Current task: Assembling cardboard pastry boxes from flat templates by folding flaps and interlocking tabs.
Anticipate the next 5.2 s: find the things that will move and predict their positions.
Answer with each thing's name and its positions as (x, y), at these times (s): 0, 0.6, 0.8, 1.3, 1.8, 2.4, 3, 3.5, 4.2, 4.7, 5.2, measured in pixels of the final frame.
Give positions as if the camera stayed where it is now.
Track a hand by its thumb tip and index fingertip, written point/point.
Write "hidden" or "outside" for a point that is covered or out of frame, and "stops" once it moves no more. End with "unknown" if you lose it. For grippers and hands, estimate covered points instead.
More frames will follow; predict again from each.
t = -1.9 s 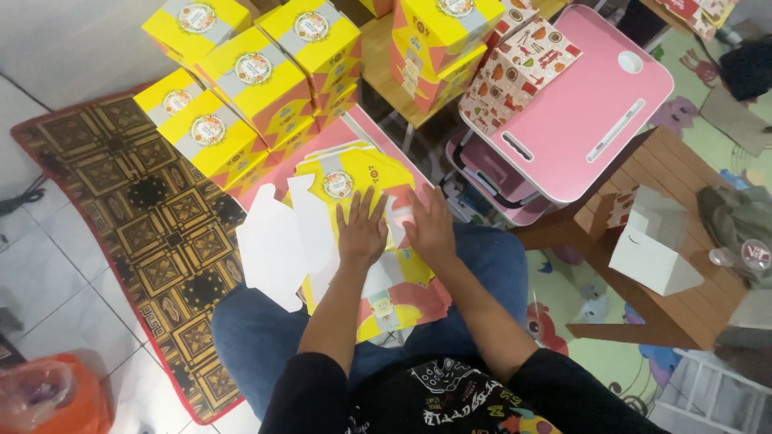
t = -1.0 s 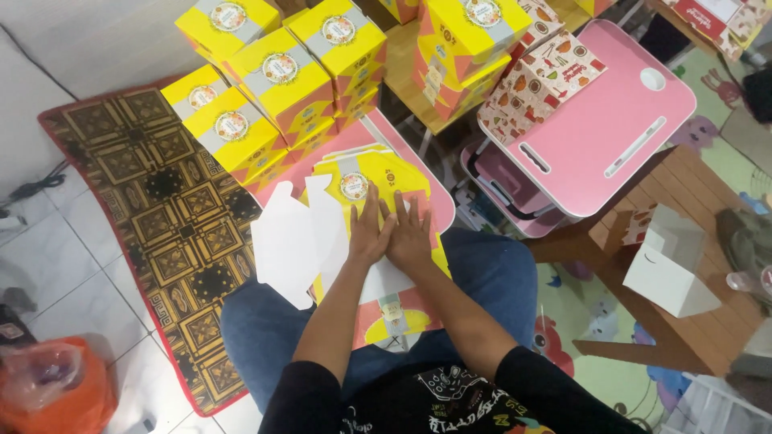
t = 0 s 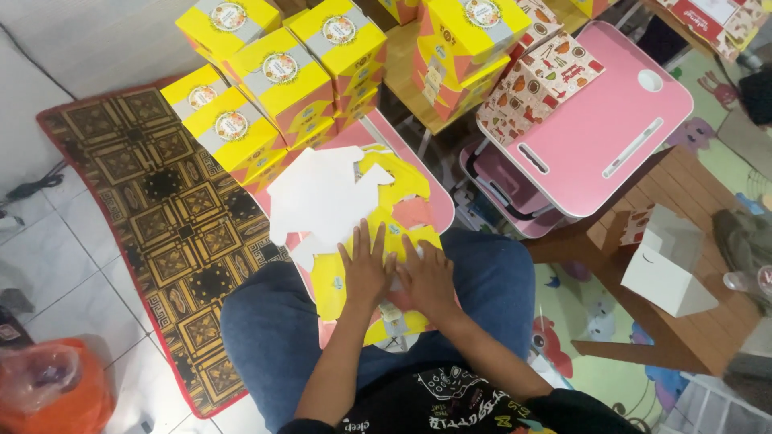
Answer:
left hand: (395, 250)/(384, 222) (396, 255)/(391, 226) (395, 257)/(391, 227) (393, 258)/(388, 232) (313, 256)/(286, 250) (381, 230)/(354, 208) (385, 231)/(372, 211) (383, 235)/(371, 211) (356, 235)/(325, 211) (339, 201)/(320, 184) (365, 204)/(355, 182)
right hand: (399, 267)/(404, 236) (412, 208)/(417, 198) (405, 206)/(415, 194) (373, 218)/(371, 202) (373, 216)/(369, 200) (372, 217)/(367, 201) (377, 205)/(373, 203) (374, 204)/(379, 172) (357, 206)/(362, 183) (359, 205)/(362, 183) (369, 202)/(362, 178)

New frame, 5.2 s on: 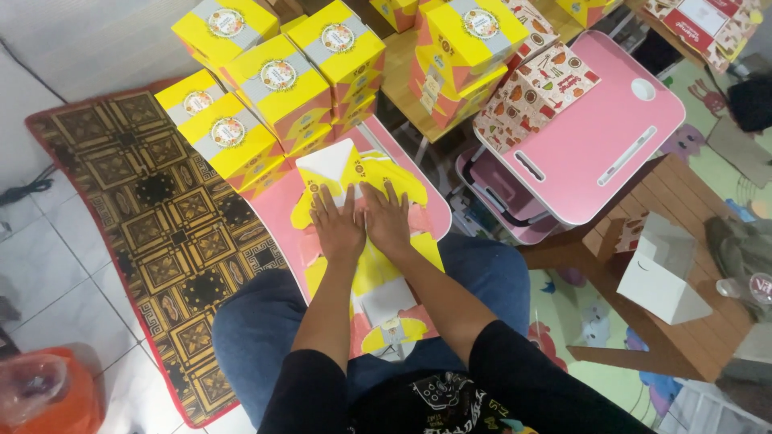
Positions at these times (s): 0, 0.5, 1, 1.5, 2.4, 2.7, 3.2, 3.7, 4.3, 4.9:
left hand: (362, 209)/(352, 187) (367, 216)/(364, 195) (366, 216)/(364, 194) (367, 217)/(363, 199) (359, 215)/(338, 185) (323, 213)/(302, 185) (280, 232)/(247, 221) (326, 266)/(295, 256) (353, 256)/(341, 235) (365, 238)/(365, 238)
right hand: (366, 207)/(359, 183) (379, 177)/(377, 165) (369, 171)/(342, 146) (349, 182)/(338, 164) (401, 248)/(398, 222) (408, 308)/(418, 264) (412, 299)/(431, 257) (422, 273)/(429, 236) (427, 239)/(423, 238) (405, 233)/(402, 232)

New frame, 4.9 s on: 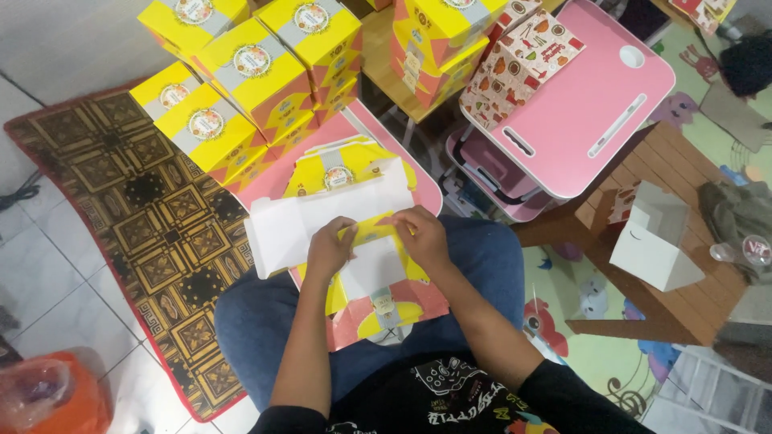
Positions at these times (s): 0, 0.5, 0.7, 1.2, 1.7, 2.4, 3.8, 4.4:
yellow and pink cardboard pastry box: (338, 219) (329, 219) (328, 220) (335, 219) (332, 227) (333, 216) (358, 251) (362, 243)
left hand: (355, 229)/(356, 229) (359, 235)/(362, 230) (361, 232)/(364, 231) (329, 238)/(335, 218) (334, 245)/(337, 227) (339, 235)/(346, 226) (355, 242)/(355, 244) (365, 248)/(368, 236)
right hand: (394, 222)/(391, 221) (395, 222)/(384, 215) (392, 223)/(378, 215) (400, 221)/(388, 220) (394, 220)/(385, 218) (366, 269)/(363, 250) (384, 264)/(381, 244) (384, 260)/(388, 240)

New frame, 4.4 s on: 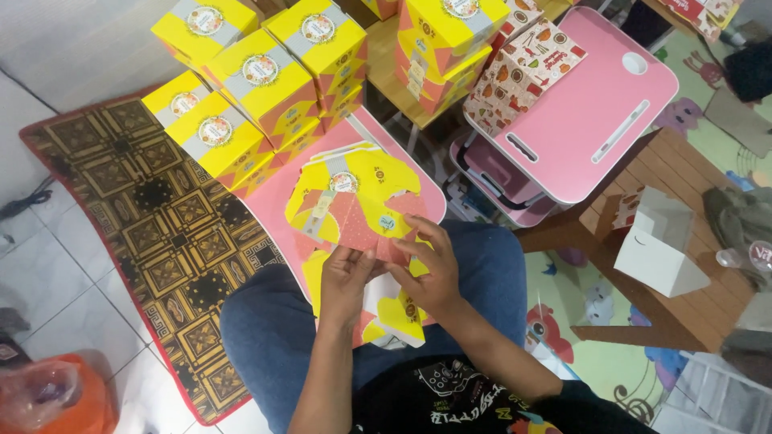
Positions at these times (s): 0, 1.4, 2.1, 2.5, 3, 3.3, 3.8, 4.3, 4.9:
yellow and pink cardboard pastry box: (365, 247) (335, 222) (335, 236) (338, 237) (345, 253) (339, 245) (347, 242) (354, 246) (337, 228)
left hand: (368, 252)/(371, 240) (339, 275)/(352, 262) (347, 267)/(352, 255) (352, 271)/(357, 261) (363, 276)/(364, 257) (357, 244)/(360, 234) (363, 243)/(361, 226) (364, 249)/(369, 235) (364, 246)/(372, 240)
right hand: (387, 263)/(391, 244) (447, 219)/(433, 196) (388, 262)/(390, 225) (383, 269)/(383, 241) (397, 257)/(393, 245) (395, 259)/(394, 252) (393, 260)/(396, 249) (387, 258)/(398, 247) (374, 269)/(386, 249)

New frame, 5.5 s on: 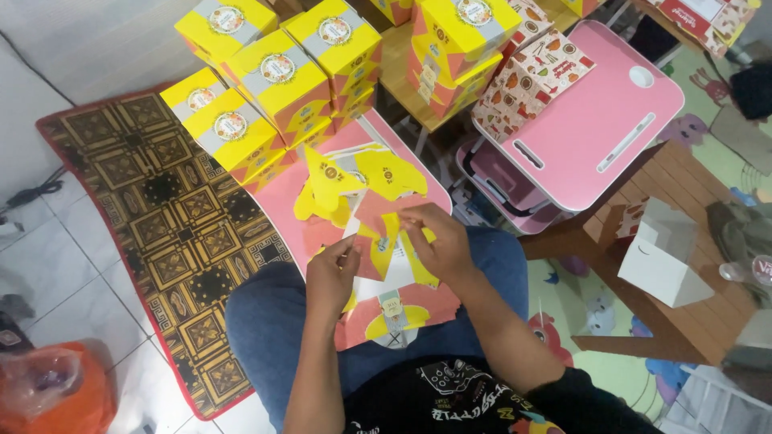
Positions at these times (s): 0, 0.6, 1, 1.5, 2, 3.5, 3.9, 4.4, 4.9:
yellow and pink cardboard pastry box: (359, 223) (360, 226) (359, 228) (363, 228) (360, 227) (350, 212) (370, 202) (363, 224) (370, 218)
left hand: (357, 253)/(356, 240) (356, 254)/(357, 237) (361, 250)/(360, 235) (357, 252)/(363, 236) (360, 248)/(366, 235) (363, 245)/(348, 209) (346, 242)/(341, 227) (333, 244)/(324, 229) (325, 229)/(301, 212)
right hand: (407, 225)/(399, 215) (384, 217)/(374, 212) (378, 220)/(371, 220) (380, 223)/(372, 225) (383, 221)/(374, 222) (378, 237)/(367, 232) (392, 240)/(392, 244) (402, 243)/(392, 240) (411, 219)/(428, 188)

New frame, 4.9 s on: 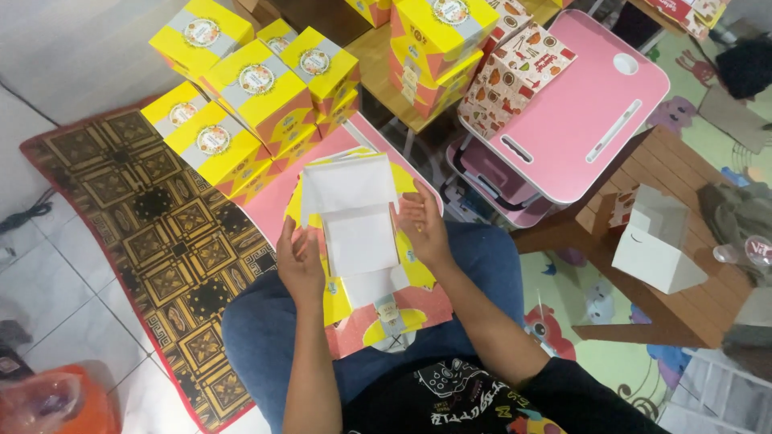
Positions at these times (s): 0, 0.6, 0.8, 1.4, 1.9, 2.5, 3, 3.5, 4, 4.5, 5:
yellow and pink cardboard pastry box: (356, 219) (359, 238) stops
left hand: (312, 233)/(286, 218) (310, 250)/(305, 241) (323, 255)/(318, 243) (327, 258)/(320, 242) (325, 258)/(313, 240) (327, 264)/(317, 243) (328, 264)/(321, 240) (336, 264)/(326, 240) (338, 267)/(322, 241) (332, 261)/(319, 238) (329, 259)/(324, 236)
right hand: (397, 217)/(413, 185) (411, 226)/(404, 213) (407, 235)/(403, 213) (399, 247)/(394, 209) (394, 243)/(390, 215) (388, 248)/(389, 215) (388, 252)/(389, 216) (392, 253)/(387, 217) (395, 243)/(396, 207) (398, 245)/(388, 213) (384, 258)/(388, 218)

